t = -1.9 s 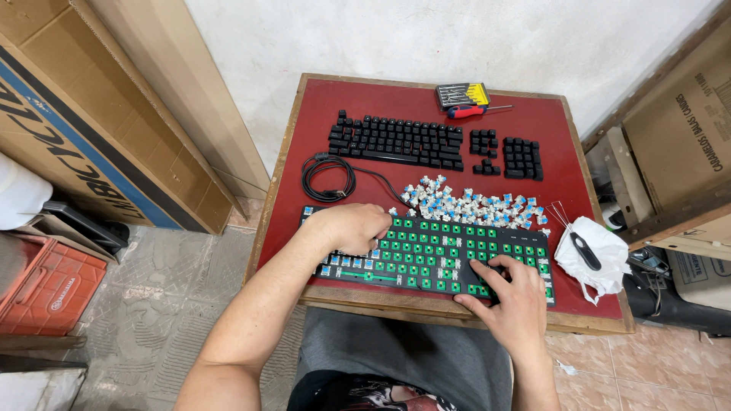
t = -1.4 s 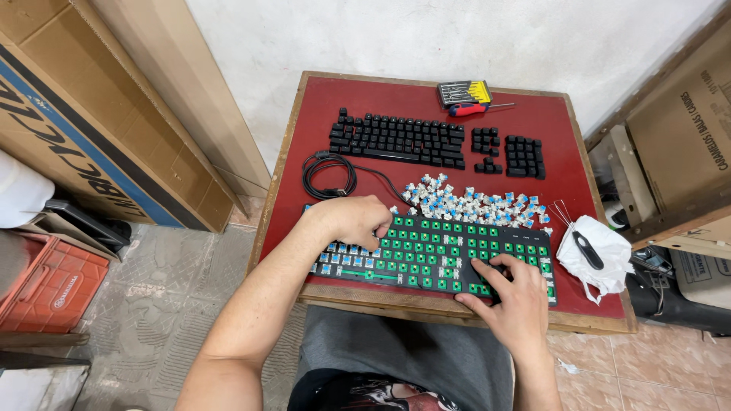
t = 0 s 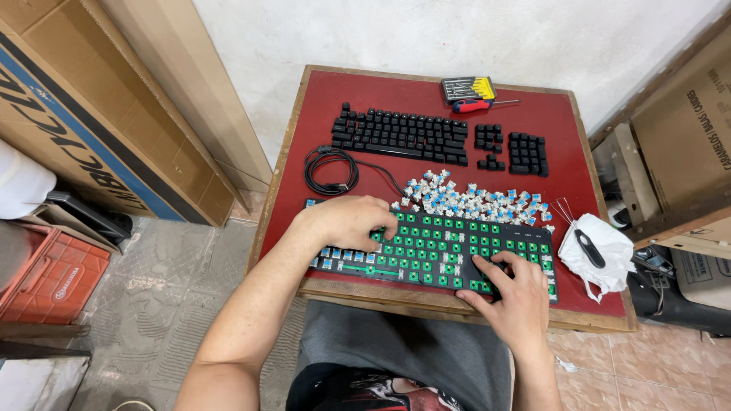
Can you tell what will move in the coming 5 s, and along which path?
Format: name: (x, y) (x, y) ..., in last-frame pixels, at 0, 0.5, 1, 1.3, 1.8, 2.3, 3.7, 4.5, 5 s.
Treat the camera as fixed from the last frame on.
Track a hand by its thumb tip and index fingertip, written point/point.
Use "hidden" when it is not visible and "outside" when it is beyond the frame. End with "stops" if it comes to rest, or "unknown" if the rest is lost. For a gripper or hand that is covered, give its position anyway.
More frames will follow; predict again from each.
left hand: (373, 243)/(387, 238) (374, 248)/(374, 245) (375, 246)/(376, 246) (373, 253)/(376, 247) (385, 225)/(393, 217) (397, 202)/(400, 193) (378, 219)/(382, 214) (361, 213)/(362, 211) (358, 213)/(363, 210)

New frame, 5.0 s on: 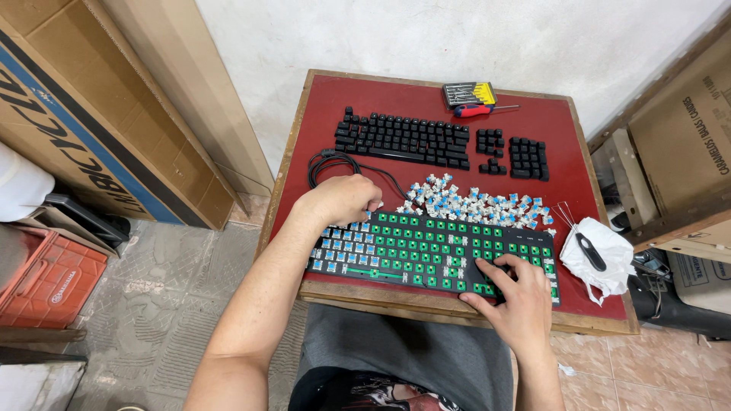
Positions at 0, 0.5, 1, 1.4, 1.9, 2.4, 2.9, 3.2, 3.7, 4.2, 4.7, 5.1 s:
blue and white keyboard switch: hidden hidden hidden hidden hidden hidden (366, 214) (368, 214) (375, 209) (381, 203) stops
left hand: (361, 216)/(366, 213) (363, 225)/(365, 215) (363, 225)/(364, 213) (366, 226)/(366, 216) (364, 222)/(362, 213) (364, 223)/(363, 215) (356, 216)/(366, 214) (361, 226)/(364, 213) (363, 214)/(360, 216) (228, 200)/(271, 191) (242, 180)/(274, 174) (362, 225)/(360, 213)

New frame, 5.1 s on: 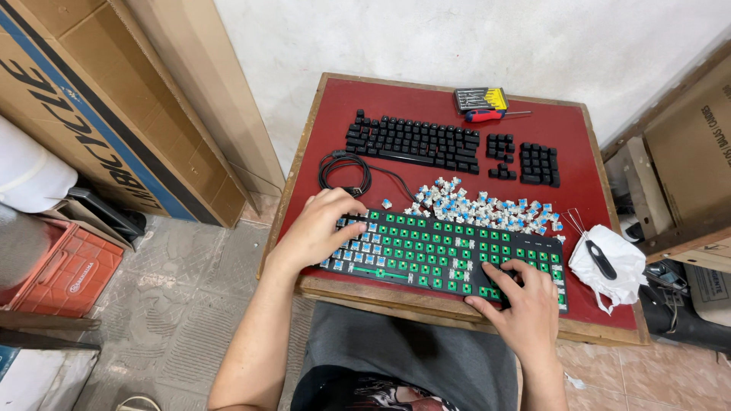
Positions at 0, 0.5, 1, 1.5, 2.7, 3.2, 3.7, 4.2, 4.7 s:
left hand: (365, 225)/(364, 213) (383, 272)/(385, 261) (381, 271)/(383, 261) (381, 273)/(380, 261) (365, 269)/(373, 257) (371, 274)/(365, 261) (371, 271)/(366, 256) (374, 265)/(362, 258) (374, 264)/(361, 254)

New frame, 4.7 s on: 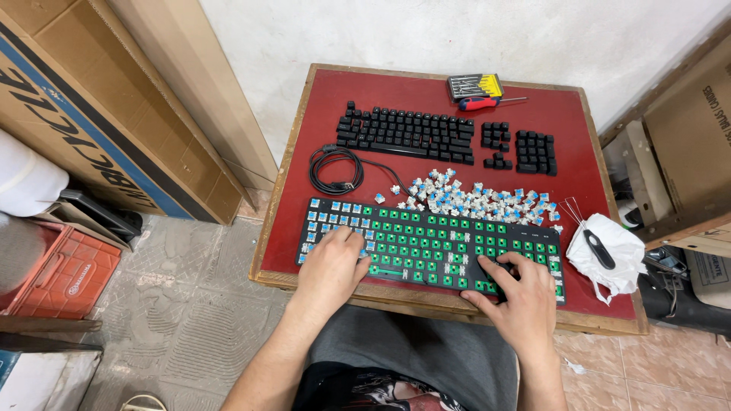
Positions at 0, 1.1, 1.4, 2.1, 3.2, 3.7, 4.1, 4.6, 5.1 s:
left hand: (369, 260)/(354, 251) (379, 253)/(359, 240) (375, 250)/(362, 240) (361, 247)/(366, 246) (364, 242)/(366, 242) (372, 230)/(369, 221) (378, 202)/(368, 200) (368, 249)/(377, 232) (366, 246)/(368, 232)

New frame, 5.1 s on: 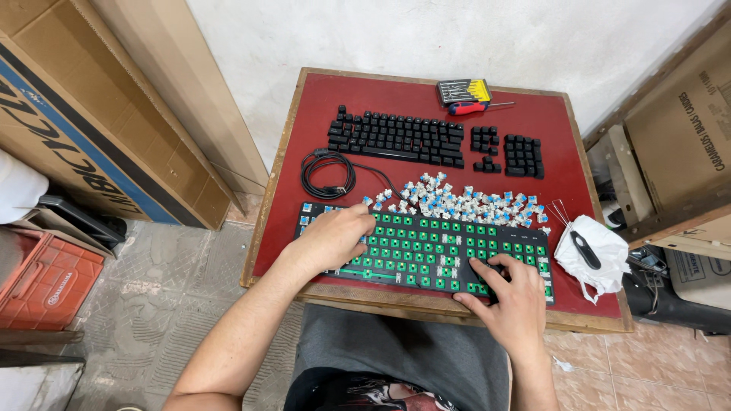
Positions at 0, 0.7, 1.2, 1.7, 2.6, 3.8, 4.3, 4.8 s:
left hand: (360, 251)/(362, 237) (363, 248)/(360, 237) (364, 245)/(363, 230) (382, 205)/(385, 196) (358, 233)/(363, 226) (380, 215)/(374, 206) (386, 214)/(387, 212) (355, 200)/(362, 197)

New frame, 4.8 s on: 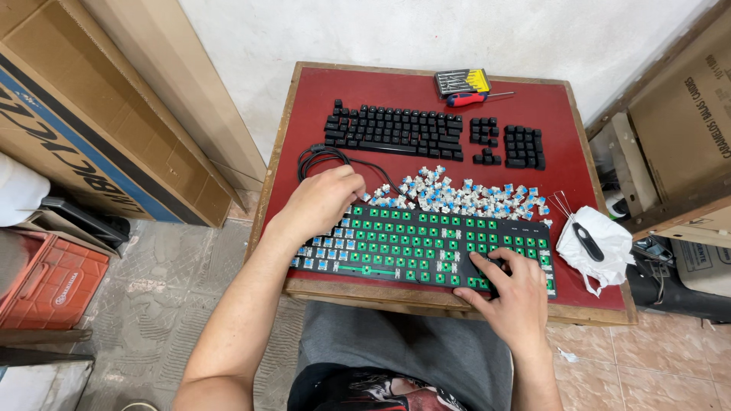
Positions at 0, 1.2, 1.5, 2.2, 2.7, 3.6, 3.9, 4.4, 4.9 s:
left hand: (352, 196)/(358, 194) (345, 215)/(349, 212) (344, 216)/(345, 211) (372, 191)/(378, 180) (345, 185)/(350, 186) (342, 223)/(345, 221) (343, 222)/(344, 220) (352, 210)/(353, 204) (358, 190)/(357, 180)

